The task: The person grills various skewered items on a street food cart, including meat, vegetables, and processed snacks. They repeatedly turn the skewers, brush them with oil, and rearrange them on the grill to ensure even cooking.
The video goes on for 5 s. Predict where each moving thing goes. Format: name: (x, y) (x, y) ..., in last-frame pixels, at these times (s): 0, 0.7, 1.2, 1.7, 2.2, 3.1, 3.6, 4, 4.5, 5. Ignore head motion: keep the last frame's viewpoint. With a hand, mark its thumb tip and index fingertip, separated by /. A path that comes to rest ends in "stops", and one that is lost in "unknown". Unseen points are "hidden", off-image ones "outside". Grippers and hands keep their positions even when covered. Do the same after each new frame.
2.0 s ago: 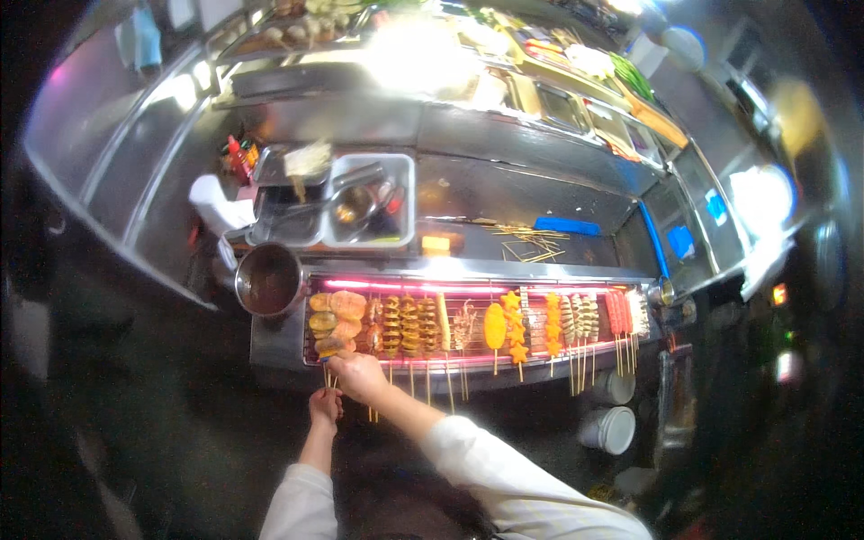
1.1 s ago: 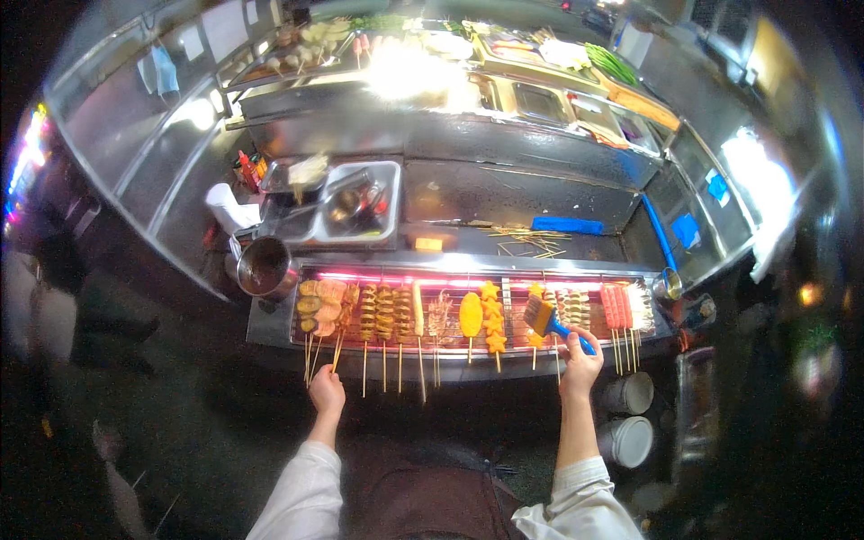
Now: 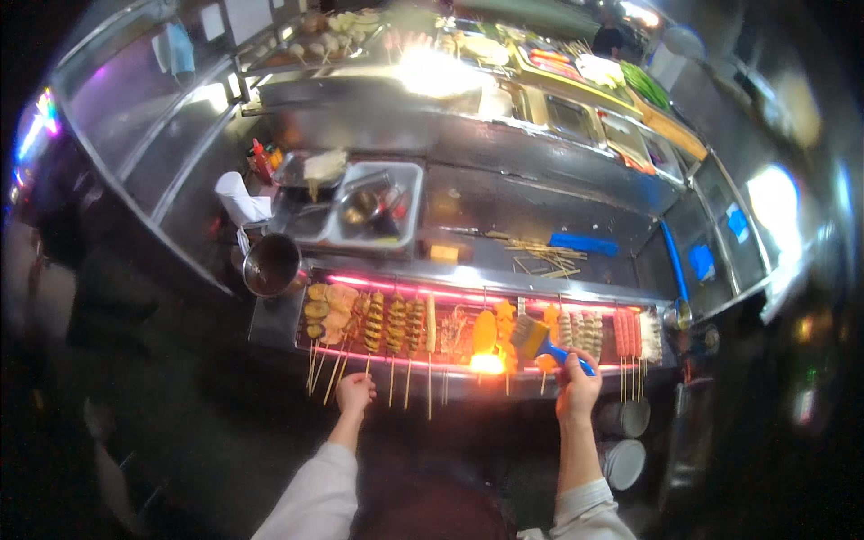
blue-handled sauce brush: (548, 347) (372, 194) stops
left hand: (368, 380)/(370, 377) (400, 395)/(402, 394) (393, 393)/(389, 380) (416, 426)/(418, 419) (472, 394)/(474, 394) (451, 403)/(446, 386) (450, 393)/(446, 392) (464, 366)/(458, 361) (627, 361)/(626, 362) (690, 417)/(689, 419)
right hand: (571, 351)/(571, 346) (406, 234)/(401, 240) (465, 402)/(467, 399) (438, 386)/(433, 382) (511, 393)/(508, 394) (489, 400)/(486, 402) (566, 438)/(560, 438) (571, 476)/(568, 474) (607, 475)/(604, 473) (636, 496)/(631, 497)

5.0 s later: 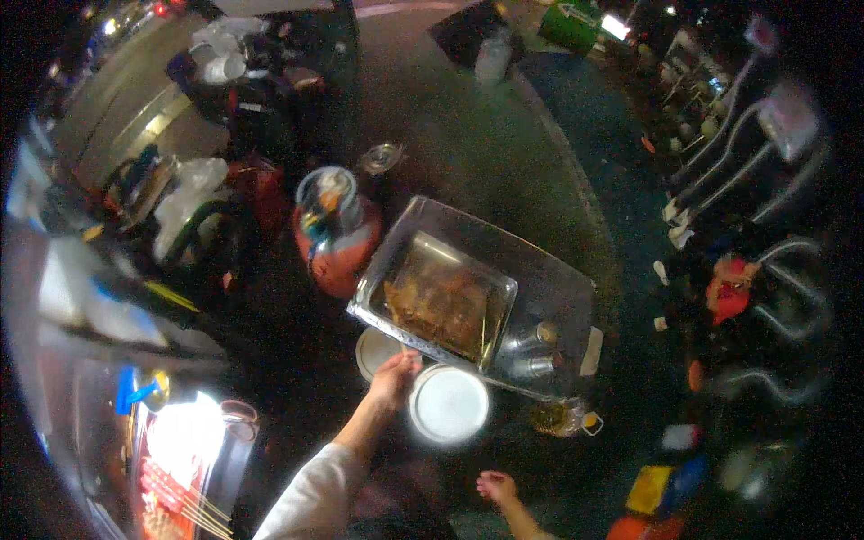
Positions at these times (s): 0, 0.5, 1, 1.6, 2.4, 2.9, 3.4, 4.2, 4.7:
enoki mushroom skewers: (186, 432) (186, 432) (186, 432) (184, 442) (169, 455) (176, 466) stops
left hand: (404, 359)/(412, 355) (390, 415)/(389, 412) (242, 539)/(233, 534) (220, 512)/(226, 502) (232, 529)/(229, 528) (231, 525)/(236, 523) (234, 523)/(236, 519) (227, 536)/(227, 531) outside
right hand: (479, 478)/(478, 475) (487, 436)/(485, 432) (286, 479)/(283, 470) (222, 496)/(219, 481) (207, 472)/(210, 478) (229, 497)/(232, 490) (223, 515)/(232, 515) outside outside

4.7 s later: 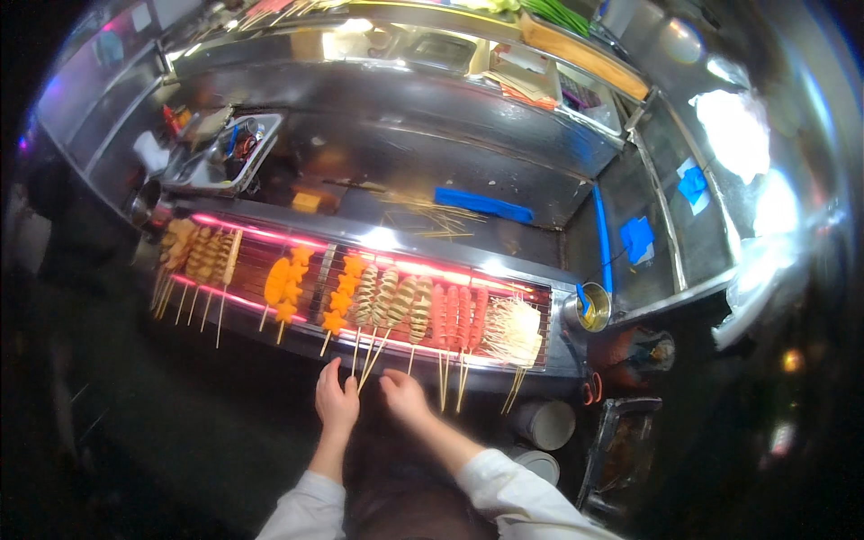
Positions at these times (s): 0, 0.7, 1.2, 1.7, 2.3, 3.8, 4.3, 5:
orange star-shaped snack skewer: (343, 293) (343, 293) (343, 293) (343, 293) (343, 293) (321, 289) (331, 287) (285, 277)
orange star-shaped snack skewer: (293, 283) (293, 283) (293, 283) (293, 283) (293, 283) (274, 279) (276, 270) (268, 268)
left hand: (352, 379)/(346, 364) (357, 373)/(356, 364) (361, 368)/(367, 367) (338, 374)/(343, 375) (329, 350)/(332, 346) (271, 340)/(272, 341) (277, 328)/(279, 327) (158, 307)/(160, 305)
right hand: (386, 378)/(386, 374) (376, 379)/(377, 381) (388, 368)/(383, 369) (378, 374)/(382, 370) (382, 368)/(380, 372) (323, 347)/(329, 346) (330, 342)/(327, 346) (243, 345)/(250, 345)

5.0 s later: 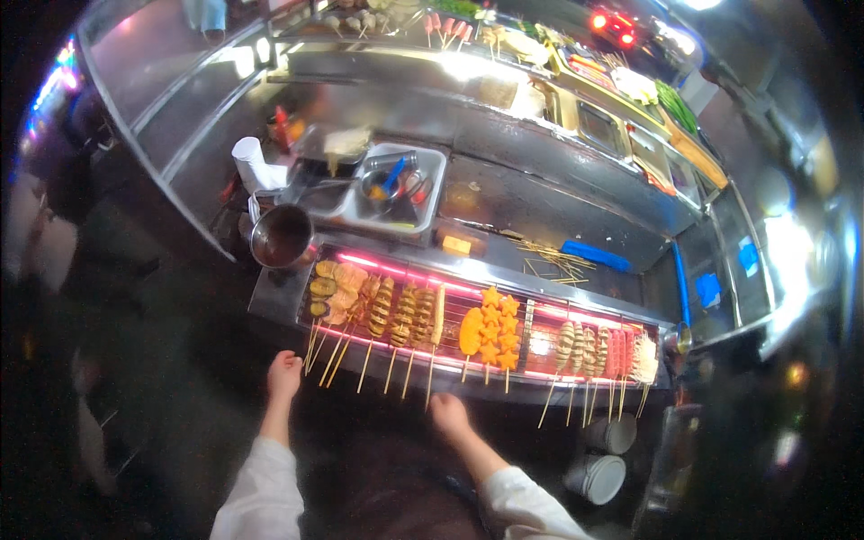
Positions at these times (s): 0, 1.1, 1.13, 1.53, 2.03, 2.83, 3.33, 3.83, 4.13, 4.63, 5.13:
long rice cake skewer: (439, 315) (459, 319) stops
potato slice skewers: (346, 292) (346, 292) (346, 292) (346, 292) (346, 292) (346, 292) (346, 292) (330, 290) (320, 293) stops
eggplant slice skewers: (321, 288) (321, 288) (321, 288) (321, 288) (321, 288) (321, 288) (321, 288) (347, 293) stops
left hand: (298, 360)/(296, 356) (305, 357)/(298, 341) (306, 355)/(299, 337) (389, 397)/(384, 374) (403, 371)/(404, 375) (343, 371)/(335, 360) (343, 375)/(345, 372) (316, 356)/(323, 358) (306, 356)/(313, 356) (288, 348)/(286, 338) (524, 411)/(519, 402)
right hand: (434, 398)/(435, 396) (409, 383)/(412, 381) (410, 382)/(412, 380) (414, 382)/(414, 384) (416, 385)/(414, 389) (366, 372)/(363, 368) (375, 373)/(379, 375) (372, 384)/(376, 381) (325, 377)/(331, 375) (354, 382)/(359, 374) (566, 413)/(571, 405)

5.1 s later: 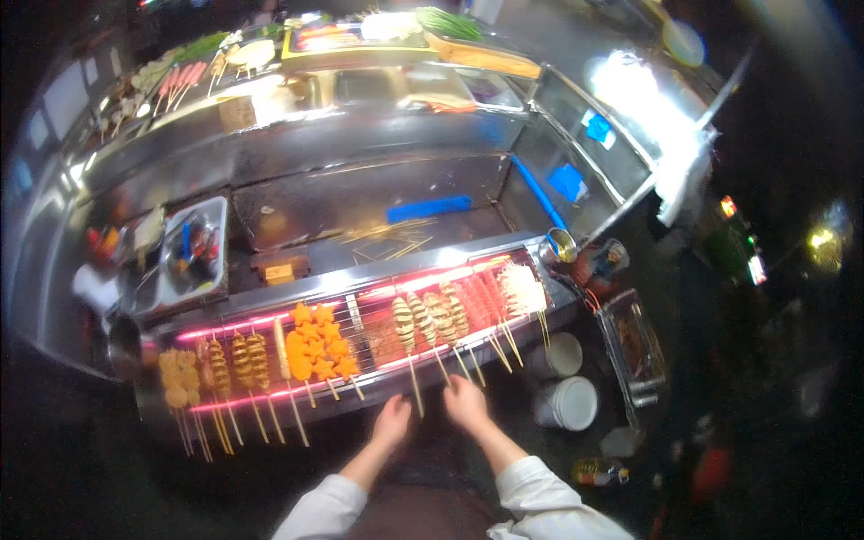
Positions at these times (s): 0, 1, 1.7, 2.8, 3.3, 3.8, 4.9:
red sausage skewers: (481, 300) (481, 300) (481, 300) (481, 300) (481, 300) (481, 300) (452, 306)
pale spiral gluten skewer: (455, 309) (455, 309) (455, 309) (418, 322) (410, 322) (431, 315) (431, 315)
pale spiral gluten skewer: (440, 315) (440, 315) (440, 315) (400, 325) (409, 322) (417, 321) (417, 321)
pale spiral gluten skewer: (423, 317) (395, 327) (388, 329) (395, 324) stops
pale spiral gluten skewer: (404, 323) (389, 328) (377, 330) stops
left hand: (401, 405)/(396, 397) (404, 385)/(407, 383) (393, 389)/(395, 390) (429, 379)/(431, 380) (432, 388)/(425, 382) (483, 366)/(477, 363) (464, 365)/(457, 366)
right hand: (445, 388)/(450, 377) (422, 385)/(419, 384) (408, 387)/(406, 391) (442, 378)/(439, 383) (436, 383)/(432, 390) (515, 341)/(510, 340) (468, 358)/(470, 356)

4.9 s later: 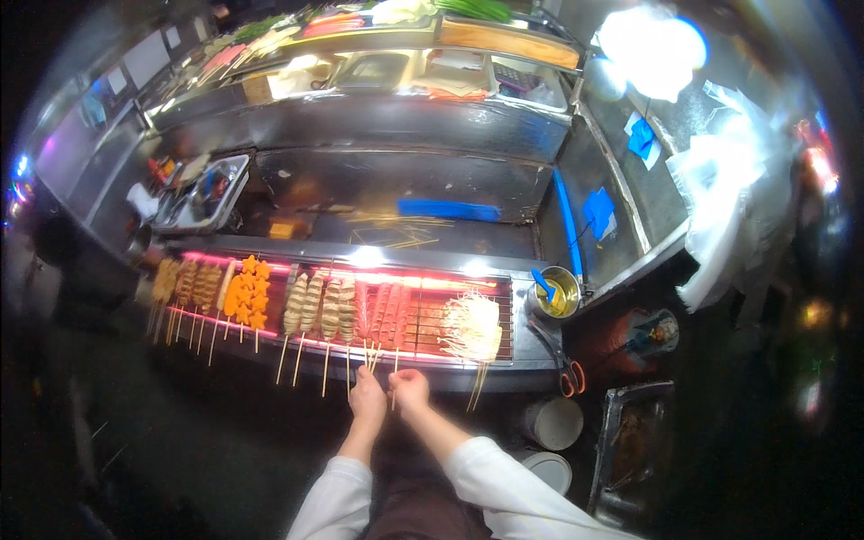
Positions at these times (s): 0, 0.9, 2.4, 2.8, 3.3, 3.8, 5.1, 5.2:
blue-handled oil brush: (547, 286) (547, 286) (558, 303) (519, 303) (449, 317) (472, 296) (557, 299) (564, 298)
enoki mushroom skewers: (471, 327) (495, 311) (467, 306) (449, 321) (449, 315) (448, 317) (472, 296) (474, 288)
left hand: (375, 379)/(366, 377) (361, 409)/(359, 396) (462, 352)/(470, 356) (444, 367)/(452, 369) (447, 368)/(454, 373) (447, 370)/(455, 374) (481, 354)/(487, 355) (483, 351)/(489, 351)
right hand: (391, 376)/(395, 376) (504, 355)/(499, 358) (570, 308)/(570, 306) (551, 310)/(540, 311) (456, 337)/(451, 327) (473, 309)/(474, 303) (575, 308)/(571, 305) (579, 310)/(573, 307)

